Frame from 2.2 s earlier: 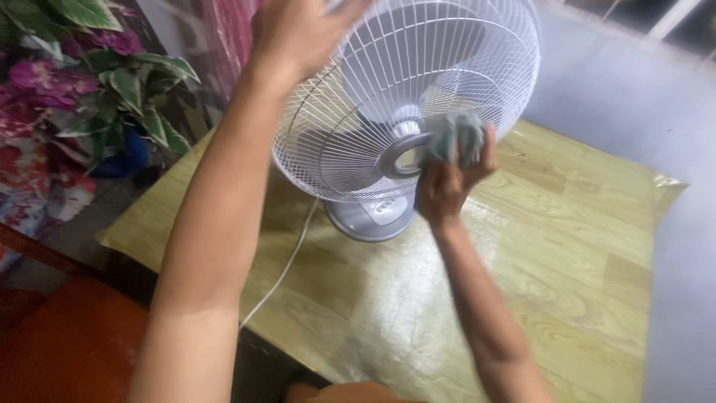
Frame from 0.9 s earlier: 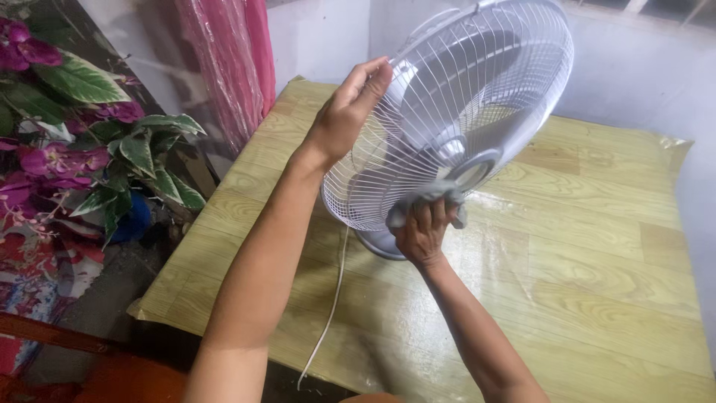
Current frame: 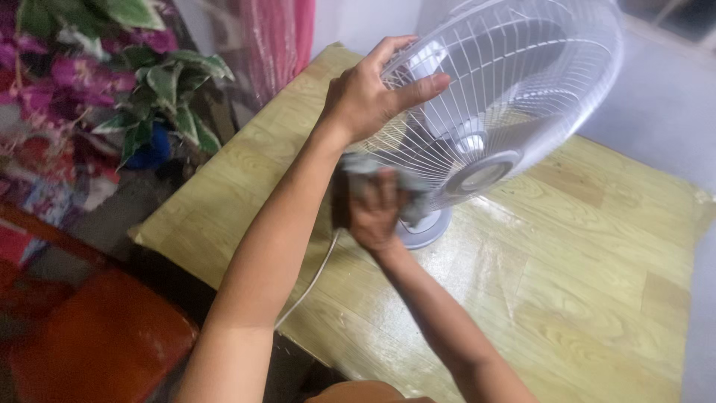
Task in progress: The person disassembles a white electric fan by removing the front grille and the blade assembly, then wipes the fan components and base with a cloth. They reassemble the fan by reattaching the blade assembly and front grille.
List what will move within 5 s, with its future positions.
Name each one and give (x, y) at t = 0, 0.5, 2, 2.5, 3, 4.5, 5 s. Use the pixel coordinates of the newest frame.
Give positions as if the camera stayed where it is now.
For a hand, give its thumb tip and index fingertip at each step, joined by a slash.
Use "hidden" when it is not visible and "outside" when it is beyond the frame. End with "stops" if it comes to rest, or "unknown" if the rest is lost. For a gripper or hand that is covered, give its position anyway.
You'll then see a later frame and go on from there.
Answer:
white electric fan: (459, 134) (457, 131) hidden hidden (497, 138) (475, 153) (467, 160)
grey-green cloth: (378, 185) (480, 160) (516, 179) (480, 204) (458, 218) (634, 104) (559, 39)
left hand: (441, 92)/(411, 41) (430, 80)/(402, 39) unknown
right hand: (355, 198)/(353, 177) (458, 169)/(463, 153) (481, 185)/(521, 175) (488, 194)/(475, 180) (512, 188)/(492, 174) (681, 66)/(643, 86) unknown

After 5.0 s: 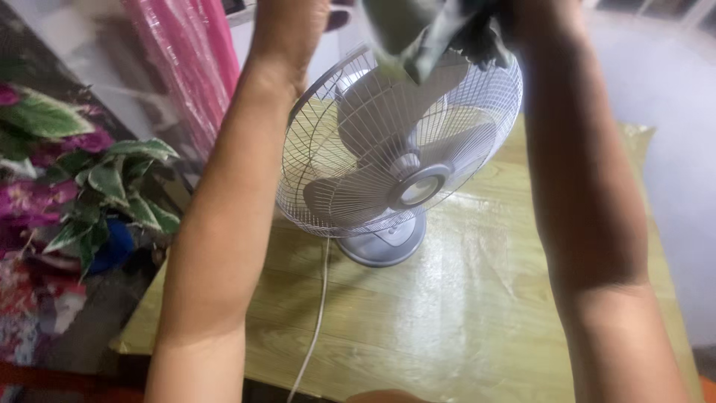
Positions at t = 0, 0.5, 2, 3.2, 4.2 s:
white electric fan: (397, 157) hidden (375, 138) (383, 145) (384, 141)
grey-green cloth: (431, 31) (276, 4) (336, 69) (267, 151) (439, 95)
left hand: outside/(358, 5) (328, 31)/(348, 32) (329, 69)/(348, 95) (301, 161)/(296, 151) (337, 63)/(312, 42)

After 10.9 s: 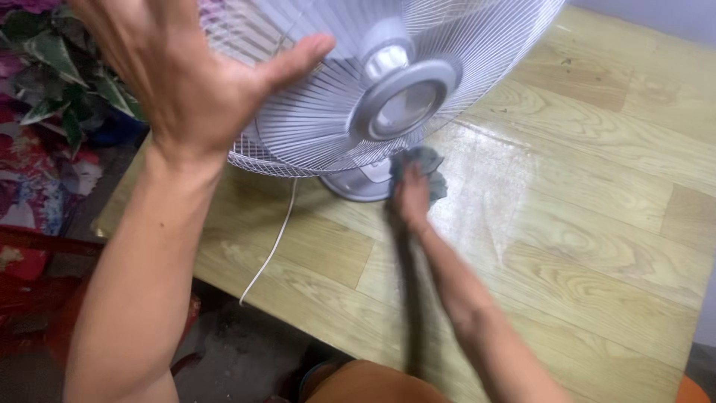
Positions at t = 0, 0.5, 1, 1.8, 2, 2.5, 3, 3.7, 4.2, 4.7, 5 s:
white electric fan: (380, 73) (348, 104) (310, 129) (238, 148) (242, 139) (304, 119) (284, 117) (200, 117) (236, 155) (245, 176) (255, 155)
grey-green cloth: (418, 171) (420, 172) (411, 190) (319, 55) (324, 61) (403, 150) (361, 182) (328, 162) (346, 103) outside (442, 110)
left hand: (288, 70)/outside (264, 106)/(156, 20) (257, 117)/(127, 15) (250, 102)/(60, 2) (248, 106)/(73, 3) (67, 16)/(143, 1) (150, 5)/(202, 24) outside/(170, 57) (232, 137)/(201, 38) (265, 145)/(240, 52) (154, 145)/(150, 97)
right hand: (399, 184)/(405, 161) (457, 164)/(436, 156) (440, 150)/(416, 128) (287, 60)/(334, 9) (286, 87)/(324, 40) (394, 143)/(431, 117) (350, 171)/(387, 148) (264, 183)/(365, 134) outside outside (413, 107)/(425, 108)

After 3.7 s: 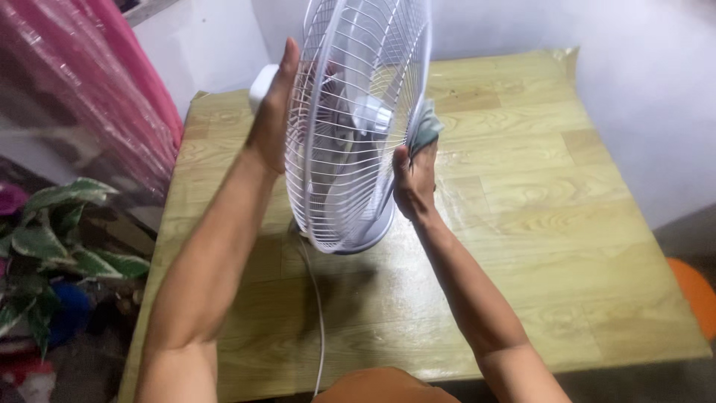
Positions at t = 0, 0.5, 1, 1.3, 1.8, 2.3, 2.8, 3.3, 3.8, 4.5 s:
white electric fan: (347, 123) (399, 129) (418, 136) (377, 146) (368, 149) (361, 121) (400, 109) (396, 113) (407, 113) (388, 103)
grey-green cloth: (425, 129) (444, 70) outside (563, 0) (509, 109) (435, 17) (402, 150) (397, 110) (455, 169) (454, 144)
left hand: (288, 40)/(344, 76) (438, 80)/(357, 61) (451, 81)/(378, 63) (320, 157)/(285, 138) (325, 189)/(298, 178) (427, 163)/(362, 183) (445, 162)/(389, 144) (413, 172)/(353, 164) (426, 96)/(427, 74) (424, 87)/(430, 80)
right hand: (400, 153)/(429, 110) outside/(401, 2) outside (547, 7)/(553, 4) (489, 119)/(503, 97) (421, 13)/(428, 8) (387, 131)/(406, 108) (387, 157)/(388, 118) (424, 197)/(438, 171) (440, 170)/(438, 142)

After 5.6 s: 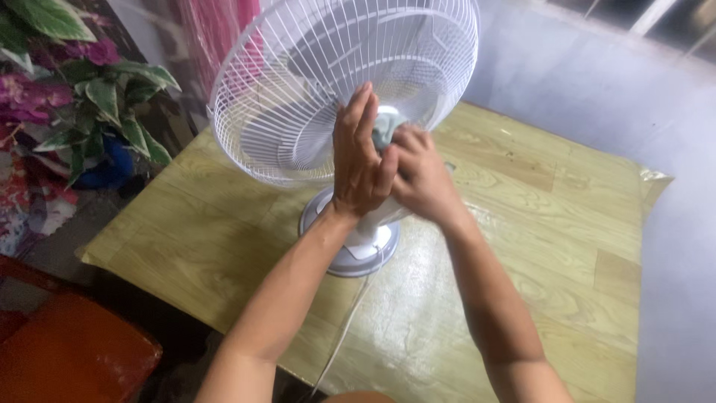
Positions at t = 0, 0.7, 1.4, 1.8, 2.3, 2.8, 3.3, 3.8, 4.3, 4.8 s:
white electric fan: (352, 129) (363, 130) (372, 124) (376, 120) (366, 129) (358, 135) stops
grey-green cloth: (387, 130) (430, 181) (399, 226) (388, 228) (432, 241) (526, 173) (491, 285) (474, 167) (565, 238) (434, 218)
white power cord: (346, 327) (346, 327) (346, 327) (350, 322) (419, 289) (507, 310) (469, 210) (576, 245) (502, 162) (451, 165)
left hand: (392, 145)/(371, 95) (401, 144)/(396, 104) (399, 127)/(425, 123) (405, 123)/(425, 125) (406, 131)/(417, 134) (461, 165)/(451, 148) (422, 99)/(403, 131) (460, 125)/(479, 150) (454, 112)/(438, 143) (467, 116)/(479, 120)
right hand: (381, 165)/(381, 150) (420, 201)/(425, 174) (370, 228)/(378, 217) (366, 237)/(377, 227) (433, 237)/(426, 232) (523, 175)/(513, 150) (489, 276)/(501, 271) (460, 174)/(468, 165) (564, 253)/(582, 245) (449, 220)/(451, 203)

